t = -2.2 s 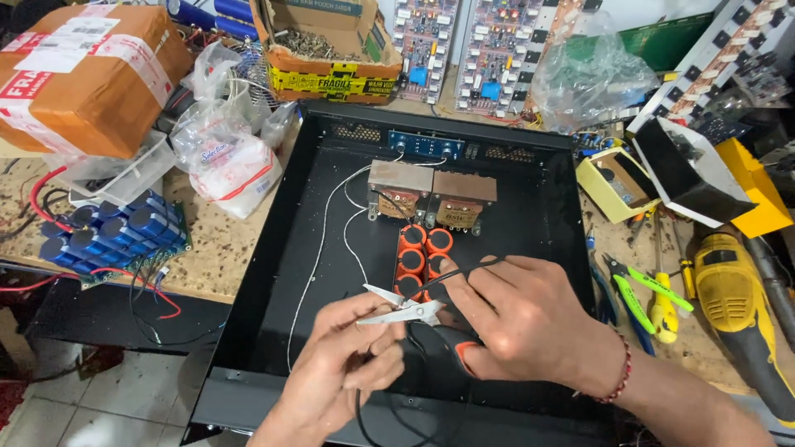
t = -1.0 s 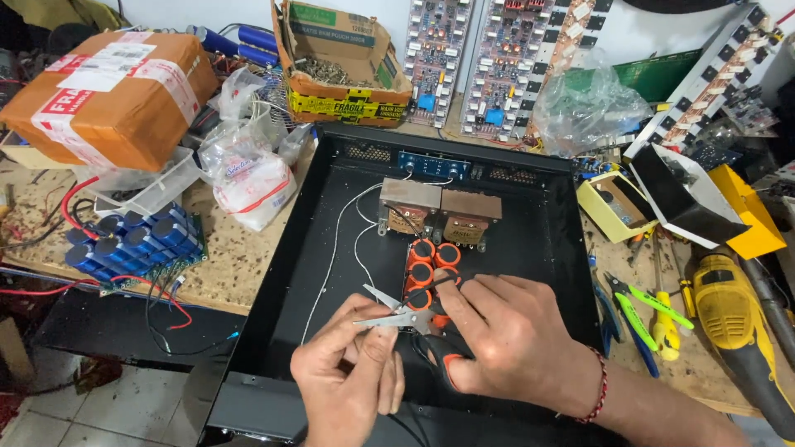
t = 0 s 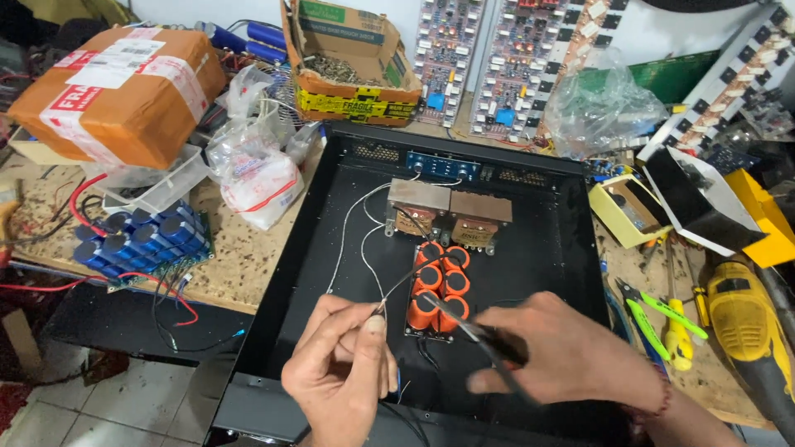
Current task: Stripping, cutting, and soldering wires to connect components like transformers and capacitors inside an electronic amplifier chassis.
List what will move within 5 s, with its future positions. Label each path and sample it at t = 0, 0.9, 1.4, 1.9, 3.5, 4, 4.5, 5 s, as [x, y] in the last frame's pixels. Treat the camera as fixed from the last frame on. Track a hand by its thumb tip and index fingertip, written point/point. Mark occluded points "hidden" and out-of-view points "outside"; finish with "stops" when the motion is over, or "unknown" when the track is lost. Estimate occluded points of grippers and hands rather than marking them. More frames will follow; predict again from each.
orange-handled scissors: [478, 335] [507, 337] stops
black wires: [386, 298] [439, 311] [438, 283] [445, 292] [432, 305] [434, 280] [437, 258] [439, 237]
blue-handled long-nose pliers: [616, 313] [616, 313] [616, 313] [616, 313] [616, 313] [616, 313] [610, 293] [645, 290]
left hand: [376, 321]/[383, 311] [426, 314]/[427, 310] [430, 288]/[408, 302] [444, 289]/[429, 296] [411, 322]/[423, 310] unknown
right hand: [467, 388]/[506, 361] [515, 288]/[524, 267] [476, 280]/[468, 269] [470, 314]/[472, 297] [489, 310]/[475, 302] [649, 263]/[654, 271] [599, 321]/[610, 293] [636, 283]/[631, 289]

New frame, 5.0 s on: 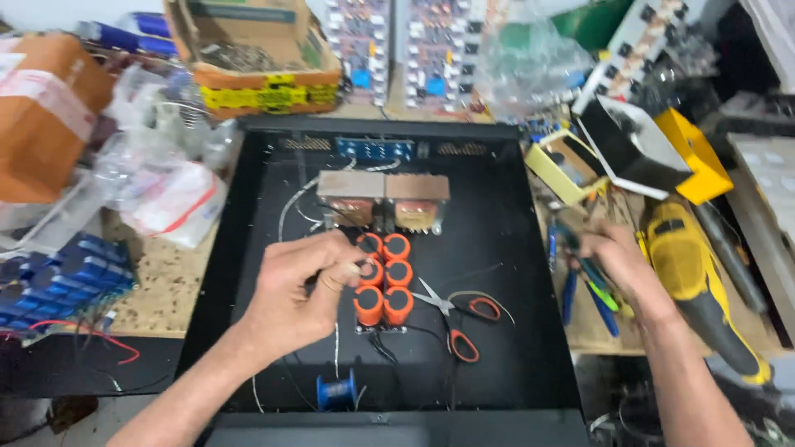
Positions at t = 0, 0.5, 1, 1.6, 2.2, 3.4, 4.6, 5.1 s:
black wires: [342, 246] [245, 259] [247, 260] [252, 266] [260, 262] [251, 283] [260, 273] [253, 276]
blue-handled long-nose pliers: [579, 255] [462, 307] [454, 298] [453, 296] [453, 288] stops
left hand: [358, 265]/[365, 282] [334, 289]/[353, 296] [329, 297]/[358, 291] [349, 279]/[358, 286] [349, 284]/[364, 282] [360, 295]/[364, 308] [362, 288]/[375, 289] [354, 284]/[367, 289]
right hand: [574, 246]/[571, 252] [513, 323]/[517, 293] [520, 302]/[512, 287] [516, 305]/[506, 287] [490, 284]/[512, 282] [494, 281]/[512, 274] [510, 299]/[509, 297] [495, 296]/[507, 300]

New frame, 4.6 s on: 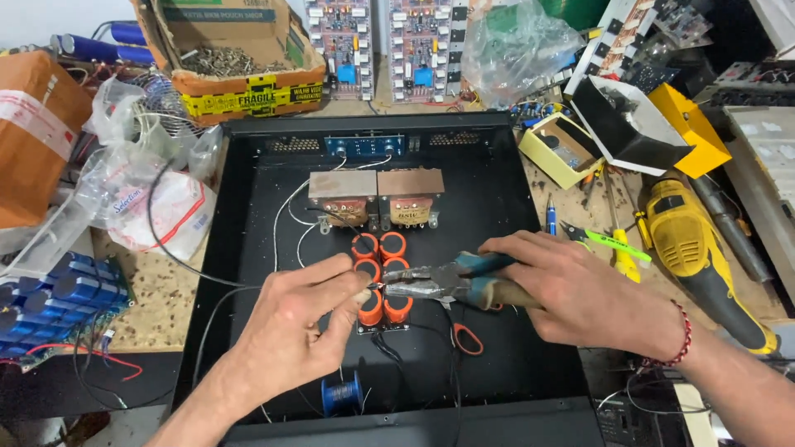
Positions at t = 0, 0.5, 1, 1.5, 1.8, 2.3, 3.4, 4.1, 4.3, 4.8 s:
black wires: [248, 287] [242, 290] [249, 288] [247, 290] [248, 292] [240, 291] [246, 300] [235, 297] stops
left hand: [356, 293]/[370, 293] [347, 290]/[361, 294] [352, 293]/[367, 288] [350, 296]/[355, 313] [346, 298]/[348, 319] [347, 296]/[332, 324] [362, 308]/[356, 335] [343, 297]/[369, 286] stops
right hand: [510, 291]/[509, 289] [495, 289]/[507, 292] [513, 271]/[519, 257] [532, 249]/[529, 255] [531, 252]/[531, 255] [530, 251]/[528, 259] [486, 278]/[538, 262] [521, 274]/[498, 249] [519, 275]/[502, 255] [525, 279]/[504, 264]

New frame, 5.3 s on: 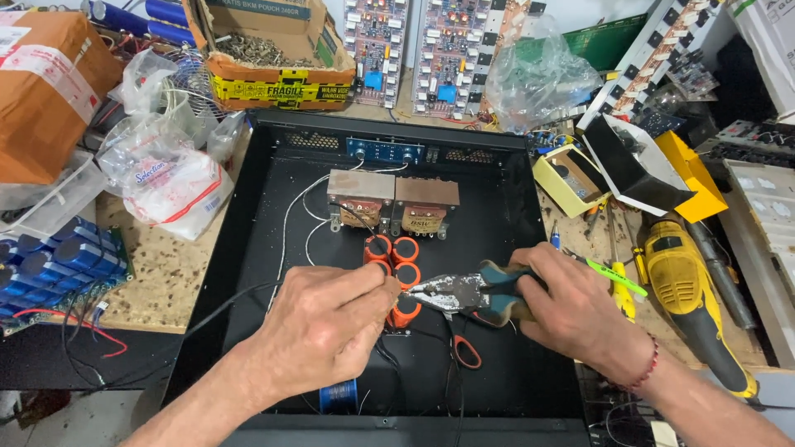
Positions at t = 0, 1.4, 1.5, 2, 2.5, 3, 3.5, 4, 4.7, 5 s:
black wires: [267, 284] [249, 338] [249, 337] [387, 282] [356, 243] [439, 266] [419, 278] [366, 226] [238, 270] [286, 229]
blue-handled long-nose pliers: [479, 293] [470, 275] [470, 276] [470, 273] [612, 243] [591, 282] [565, 292] [581, 293] stops
left hand: [374, 290]/[389, 298] [386, 282]/[392, 290] [385, 281]/[390, 290] [382, 287]/[380, 316] [356, 248]/[370, 263] [437, 265]/[449, 266] [416, 279]/[426, 277] [391, 273]/[418, 252] [290, 168]/[332, 155] [378, 248]/[414, 246]
right hand: [519, 290]/[532, 290] [512, 283]/[521, 283] [515, 280]/[527, 284] [494, 268]/[528, 266] [622, 280]/[639, 284] [582, 300]/[607, 328] [562, 322]/[579, 303] [479, 292]/[469, 283] [364, 323]/[355, 323] [384, 401]/[379, 405]

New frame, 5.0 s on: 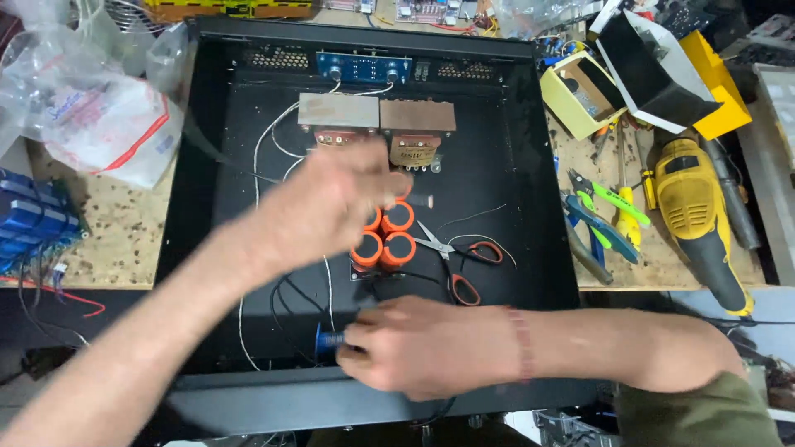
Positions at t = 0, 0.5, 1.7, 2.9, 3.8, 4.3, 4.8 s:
black wires: [248, 171] [404, 224] [339, 228] [348, 234] [355, 234] [358, 233] [347, 230]
left hand: [364, 189]/[408, 184] [406, 225]/[414, 219] [405, 279]/[408, 249] [423, 316]/[428, 288] [319, 231]/[336, 248] [346, 243]/[343, 233] [287, 302]/[295, 284]
right hand: [383, 352]/[378, 356] [430, 220]/[416, 220] [414, 240]/[435, 249] [439, 236]/[441, 235] [430, 236]/[445, 254] [458, 238]/[433, 225] [746, 219]/[723, 207]

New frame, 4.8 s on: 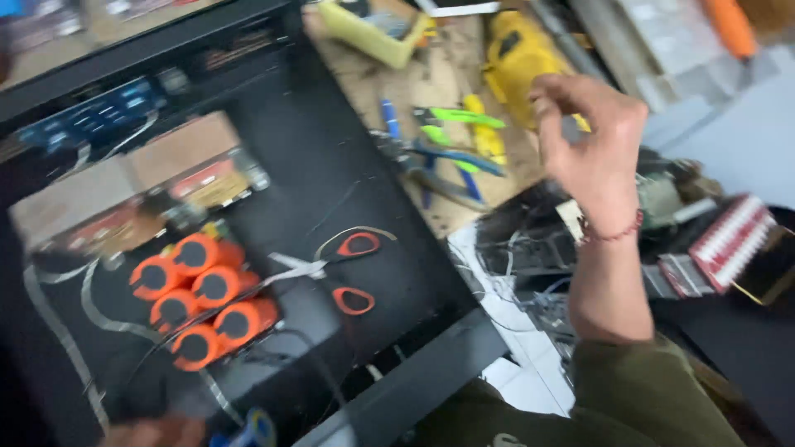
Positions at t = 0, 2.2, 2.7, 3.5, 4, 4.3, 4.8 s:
blue solder spool: [246, 433] [95, 419] outside hidden hidden [253, 393] hidden
orange soldering iron: [729, 22] hidden hidden [449, 130] [425, 162] [408, 249] [389, 299]
left hand: [196, 390]/[195, 367] [151, 349]/[149, 372] [152, 441]/outside [279, 349]/[276, 330] [255, 355]/[277, 326] [238, 385]/[236, 357] [236, 372]/[241, 347]

